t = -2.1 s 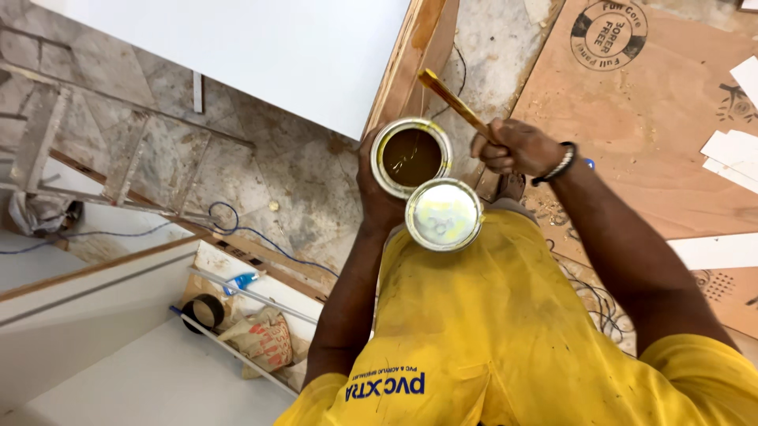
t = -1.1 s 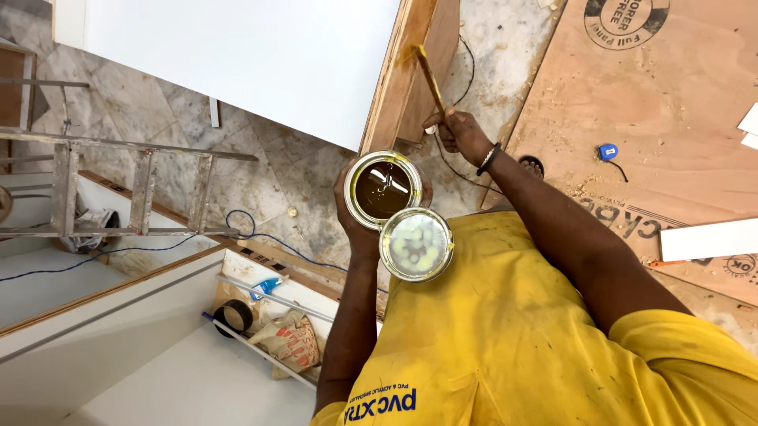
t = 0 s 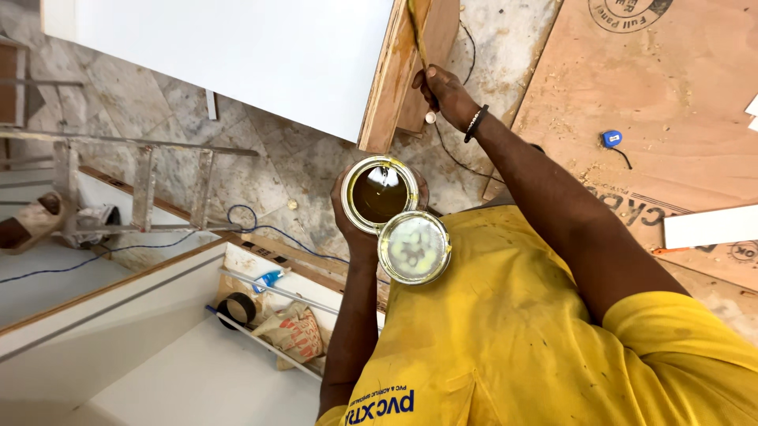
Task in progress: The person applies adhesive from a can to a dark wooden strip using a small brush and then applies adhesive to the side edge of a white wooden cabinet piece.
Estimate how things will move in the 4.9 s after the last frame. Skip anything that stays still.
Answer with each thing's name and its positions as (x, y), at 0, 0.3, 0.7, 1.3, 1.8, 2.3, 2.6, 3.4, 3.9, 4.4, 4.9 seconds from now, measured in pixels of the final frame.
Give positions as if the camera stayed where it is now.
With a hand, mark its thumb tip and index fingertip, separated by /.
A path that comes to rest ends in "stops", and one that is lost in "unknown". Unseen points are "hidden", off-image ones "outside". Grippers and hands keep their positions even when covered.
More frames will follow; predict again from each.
open metal adhesive can with lid: (380, 195) (383, 199) (378, 202) (384, 203) (387, 197) (385, 197) (385, 196) (420, 187) (411, 184) (395, 179) (389, 177)
glue-coated wooden applicator stick: (420, 45) (410, 73) (421, 44) (418, 47) (403, 86) (419, 66) (410, 123) (462, 157) (443, 168) (440, 159) (436, 146)
left hand: (400, 204)/(348, 169) (407, 211)/(352, 175) (402, 214)/(346, 180) (409, 216)/(353, 179) (412, 211)/(356, 173) (411, 213)/(355, 174) (410, 210)/(356, 173) (454, 215)/(390, 155) (444, 208)/(378, 155) (428, 195)/(357, 154) (424, 197)/(351, 154)
right hand: (429, 67)/(416, 89) (422, 86)/(410, 109) (433, 64)/(422, 89) (429, 67)/(419, 93) (416, 102)/(407, 124) (424, 95)/(417, 115) (424, 138)/(424, 157) (517, 138)/(504, 122) (493, 150)/(482, 134) (498, 142)/(478, 131) (491, 125)/(485, 134)

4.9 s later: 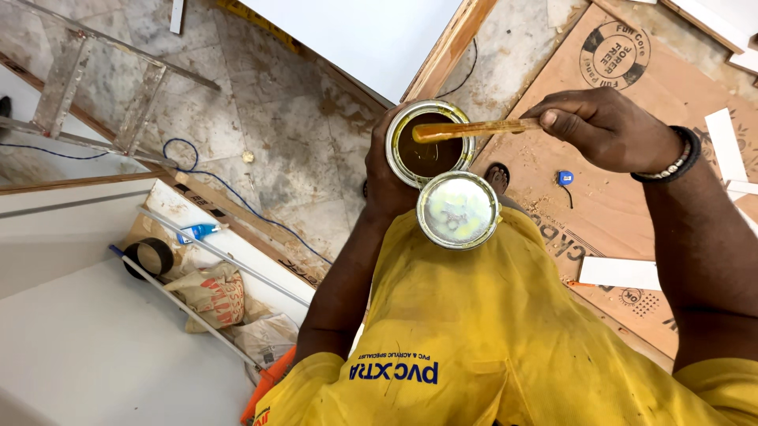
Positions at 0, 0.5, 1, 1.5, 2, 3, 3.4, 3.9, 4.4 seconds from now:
open metal adhesive can with lid: (430, 144) (430, 145) (428, 153) (433, 160) (422, 165) (403, 177) (401, 180) (389, 186) (380, 186)
glue-coated wooden applicator stick: (480, 128) (476, 140) (471, 143) (468, 145) (477, 93) (428, 84) (411, 130) (431, 68) (430, 79)
left hand: (457, 175)/(400, 107) (457, 174)/(402, 107) (455, 180)/(400, 115) (459, 186)/(404, 122) (451, 190)/(390, 131) (427, 200)/(370, 148) (426, 196)/(370, 150) (414, 200)/(358, 159) (405, 202)/(350, 157)
right hand: (548, 121)/(530, 130) (534, 122)/(529, 142) (525, 142)/(511, 153) (515, 152)/(512, 175) (494, 125)/(480, 120) (435, 108)/(420, 114) (428, 137)/(416, 148) (436, 93)/(421, 113) (433, 103)/(417, 116)

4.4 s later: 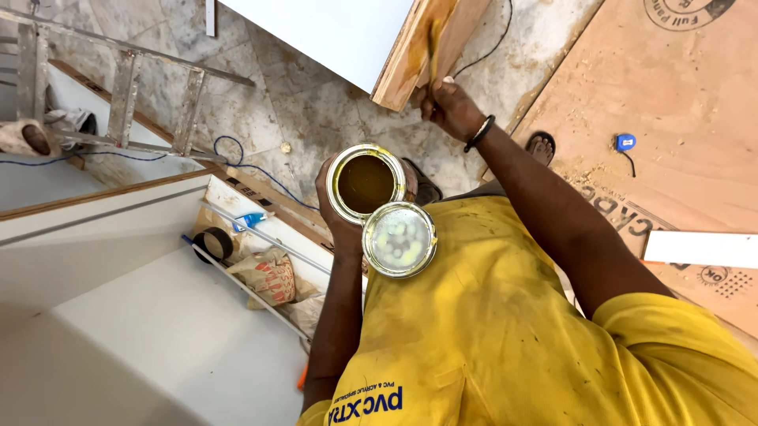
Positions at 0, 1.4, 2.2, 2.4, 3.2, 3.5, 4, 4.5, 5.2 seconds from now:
open metal adhesive can with lid: (366, 183) (361, 179) (348, 188) (348, 186) (356, 189) (358, 188) (361, 185) (362, 184) (368, 176)
glue-coated wooden applicator stick: (432, 57) (402, 94) (407, 122) (434, 93) (420, 100) (442, 67) (430, 90) (430, 90) (420, 93)
left hand: (393, 199)/(335, 157) (386, 195)/(330, 153) (372, 200)/(316, 166) (372, 199)/(317, 164) (381, 202)/(326, 165) (382, 201)/(328, 163) (382, 198)/(330, 159) (387, 199)/(333, 158) (393, 191)/(338, 149)
right hand: (438, 83)/(423, 98) (415, 108)/(407, 132) (424, 129)/(424, 140) (440, 108)/(435, 119) (429, 111)/(424, 123) (450, 93)/(442, 105) (436, 107)/(431, 122) (443, 105)/(435, 123) (438, 102)/(433, 116)

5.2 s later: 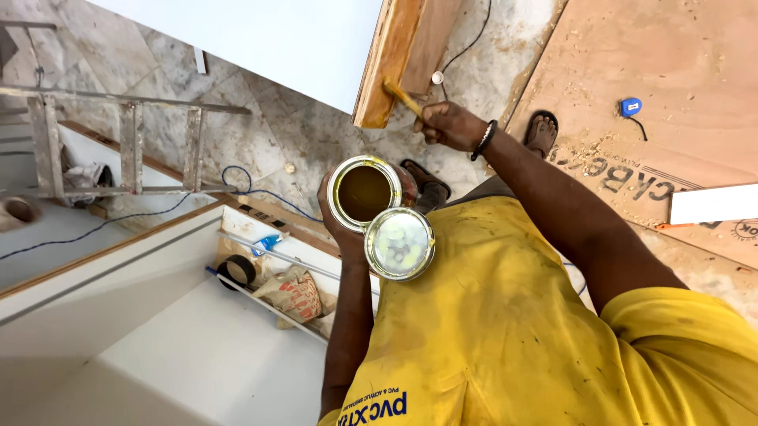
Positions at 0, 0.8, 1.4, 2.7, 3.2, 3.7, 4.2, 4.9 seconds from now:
open metal adhesive can with lid: (365, 194) (363, 191) (363, 188) (363, 187) (348, 202) (342, 213) (345, 219) (350, 222)
glue-coated wooden applicator stick: (406, 101) (456, 16) (431, 34) (424, 34) (398, 133) (402, 93) (404, 82) (398, 114)
left hand: (392, 205)/(332, 172) (391, 205)/(329, 170) (392, 204)/(332, 166) (390, 198)/(331, 167) (376, 212)/(315, 184) (367, 220)/(310, 194) (372, 226)/(314, 203) (377, 230)/(320, 203)
right hand: (426, 106)/(422, 120) (467, 33)/(450, 61) (437, 63)/(426, 89) (429, 64)/(426, 88) (416, 147)/(413, 166) (412, 115)/(408, 143) (416, 105)/(415, 137) (402, 127)/(405, 146)

